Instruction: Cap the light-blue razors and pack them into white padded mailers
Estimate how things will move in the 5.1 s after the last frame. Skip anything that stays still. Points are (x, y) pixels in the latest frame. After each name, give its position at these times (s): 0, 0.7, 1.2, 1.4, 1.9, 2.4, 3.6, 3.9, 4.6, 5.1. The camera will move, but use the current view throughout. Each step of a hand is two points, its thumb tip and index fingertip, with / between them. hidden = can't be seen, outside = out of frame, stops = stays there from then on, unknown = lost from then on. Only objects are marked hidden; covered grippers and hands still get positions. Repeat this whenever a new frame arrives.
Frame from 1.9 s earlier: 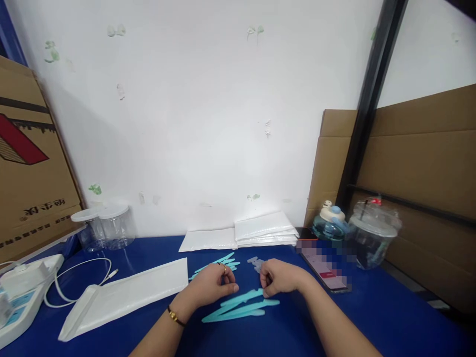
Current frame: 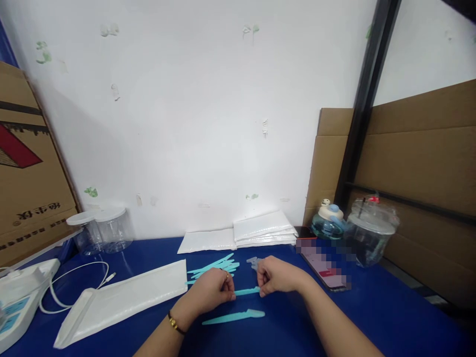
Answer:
light-blue razor: (234, 317) (239, 313) (236, 289) (224, 278) hidden hidden hidden hidden hidden hidden
light-blue razor: hidden hidden hidden hidden (225, 264) (227, 264) (229, 321) stops
light-blue razor: hidden hidden hidden hidden hidden hidden (218, 279) (224, 288) (225, 296) (226, 297)
clear razor cap: hidden hidden hidden hidden (255, 253) (250, 260) (252, 325) stops
clear razor cap: hidden hidden hidden hidden hidden hidden (258, 281) (248, 284) (246, 295) (246, 292)
left hand: (235, 298)/(232, 298) (239, 325)/(236, 313) (231, 290)/(230, 291) (224, 274)/(223, 279) (229, 265)/(226, 274) (226, 265)/(228, 267) (211, 281)/(215, 282) (217, 286)/(221, 292) (228, 289)/(229, 288) (218, 281)/(219, 281)
right hand: (262, 300)/(262, 293) (260, 314)/(259, 304) (258, 291)/(258, 291) (266, 263)/(266, 267) (257, 254)/(259, 258) (252, 261)/(253, 264) (268, 285)/(267, 286) (258, 285)/(254, 289) (257, 280)/(255, 284) (269, 275)/(271, 273)

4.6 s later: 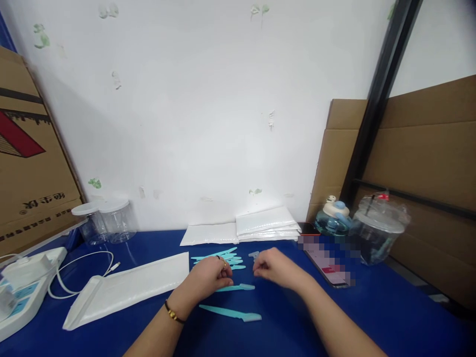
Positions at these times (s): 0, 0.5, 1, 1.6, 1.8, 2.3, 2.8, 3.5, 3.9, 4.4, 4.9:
light-blue razor: hidden (224, 271) (222, 274) (226, 280) (229, 287) stops
light-blue razor: hidden hidden hidden hidden (222, 264) (225, 263) (226, 269) (228, 282) stops
light-blue razor: hidden hidden hidden hidden hidden hidden hidden (220, 264) (222, 269) (229, 272) (230, 279)
left hand: (230, 282)/(231, 280) (220, 273)/(221, 274) (220, 275)/(221, 277) (229, 279)/(227, 278) (218, 265)/(218, 263) (216, 265)/(220, 267) (218, 269)/(220, 273) (218, 265)/(218, 263) (219, 271)/(218, 271) (227, 273)/(228, 273) (211, 263)/(211, 262)
right hand: (259, 274)/(257, 278) (271, 269)/(273, 267) (260, 268)/(257, 272) (259, 267)/(255, 272) (263, 260)/(262, 263) (259, 266)/(258, 267) (258, 267)/(255, 268) (269, 279)/(258, 278) (265, 270)/(262, 270) (252, 271)/(247, 273) (270, 259)/(264, 258)

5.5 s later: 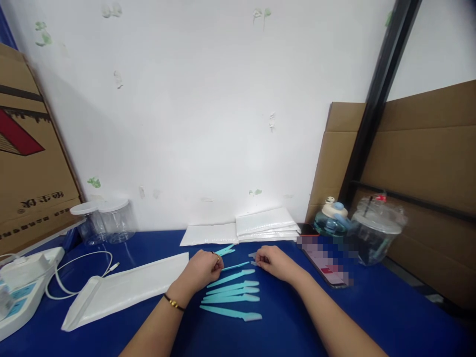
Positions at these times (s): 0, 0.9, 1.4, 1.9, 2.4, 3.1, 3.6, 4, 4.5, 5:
light-blue razor: hidden hidden hidden (213, 256) (217, 256) (222, 263) (225, 264) (226, 264) (231, 268) (231, 268)
light-blue razor: hidden hidden hidden hidden hidden hidden hidden hidden (214, 253) (224, 262)
left hand: (215, 270)/(219, 274) (219, 268)/(223, 274) (219, 269)/(224, 274) (212, 260)/(215, 253) (211, 257)/(213, 258) (218, 263)/(218, 265) (221, 264)/(221, 266) (223, 265)/(224, 267) (213, 256)/(216, 250) (220, 259)/(219, 266)
right hand: (261, 263)/(258, 266) (258, 263)/(256, 267) (255, 264)/(253, 268) (270, 254)/(263, 255) (262, 258)/(262, 263) (257, 260)/(256, 266) (255, 262)/(253, 266) (253, 262)/(250, 267) (268, 252)/(264, 253) (260, 257)/(258, 262)

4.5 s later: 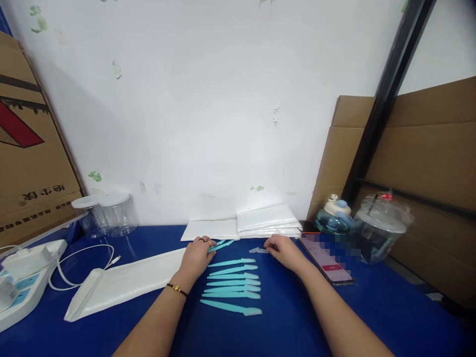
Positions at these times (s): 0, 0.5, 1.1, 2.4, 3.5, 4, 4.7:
light-blue razor: (215, 248) (225, 257) (231, 262) (233, 261) hidden hidden hidden
light-blue razor: hidden (219, 243) (219, 243) (230, 258) hidden hidden hidden
bunch of light-blue razors: hidden hidden hidden hidden (237, 282) (249, 248) (244, 264)
white padded mailer: (129, 282) (129, 282) (129, 282) (129, 282) (129, 282) (126, 290) (149, 304)
left hand: (214, 251)/(217, 246) (221, 254)/(220, 262) (227, 256)/(228, 259) (223, 255)/(227, 261) (230, 289)/(233, 281) (200, 282)/(186, 256) (169, 314)/(154, 269)
right hand: (269, 249)/(265, 249) (261, 254)/(259, 258) (255, 255)/(251, 258) (253, 254)/(249, 258) (246, 287)/(239, 280) (259, 261)/(252, 254) (257, 267)/(253, 265)

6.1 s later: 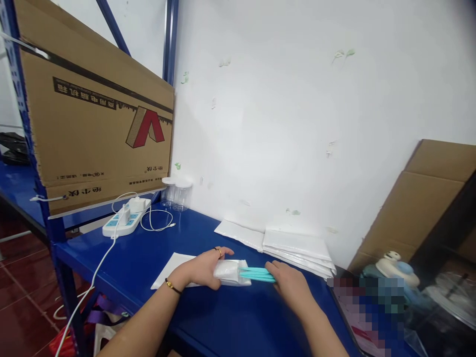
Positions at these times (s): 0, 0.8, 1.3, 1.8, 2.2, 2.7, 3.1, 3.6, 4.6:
bunch of light-blue razors: (258, 275) (251, 278) (254, 278) (247, 275) (246, 277) (249, 251) (252, 231) hidden hidden
white padded mailer: (202, 272) (200, 277) (201, 278) (199, 277) (204, 279) (207, 287) (235, 257) (228, 248) (218, 277)
left hand: (218, 288)/(234, 256) (218, 303)/(239, 255) (218, 302)/(238, 255) (219, 298)/(238, 252) (223, 301)/(241, 253) (240, 297)/(246, 270) (252, 252)/(248, 219) (234, 238)/(229, 205) (240, 243)/(247, 246)
right hand: (279, 278)/(268, 272) (271, 263)/(262, 262) (272, 259)/(266, 262) (263, 261)/(258, 262) (259, 264)/(253, 263) (248, 263)/(243, 260) (260, 214)/(250, 213) (245, 224)/(241, 227) (246, 234)/(246, 214)

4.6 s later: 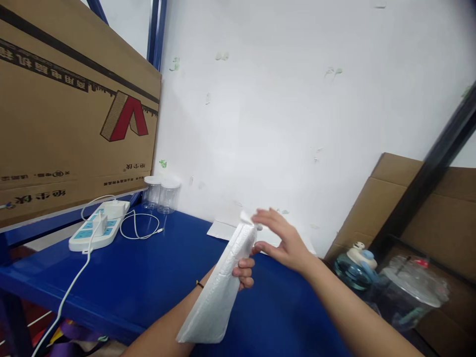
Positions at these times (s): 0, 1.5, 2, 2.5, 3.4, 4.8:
white padded mailer: (220, 284) (285, 236) (259, 229) (238, 216) (242, 220) (242, 220)
white padded mailer: (222, 231) (231, 228) (196, 219) (206, 228) (241, 256) (218, 238)
stack of white padded mailers: (286, 236) (285, 246) (259, 238) (242, 229) stops
left hand: (247, 249)/(255, 252) (218, 226)/(216, 224) (180, 224)/(178, 220) (189, 231)/(189, 223) (212, 230)/(223, 226) (193, 215)/(200, 213)
right hand: (259, 242)/(257, 220) (304, 241)/(301, 250) (277, 233)/(274, 241) (261, 222)/(261, 224) (261, 269)/(260, 264) (273, 284)/(275, 284)

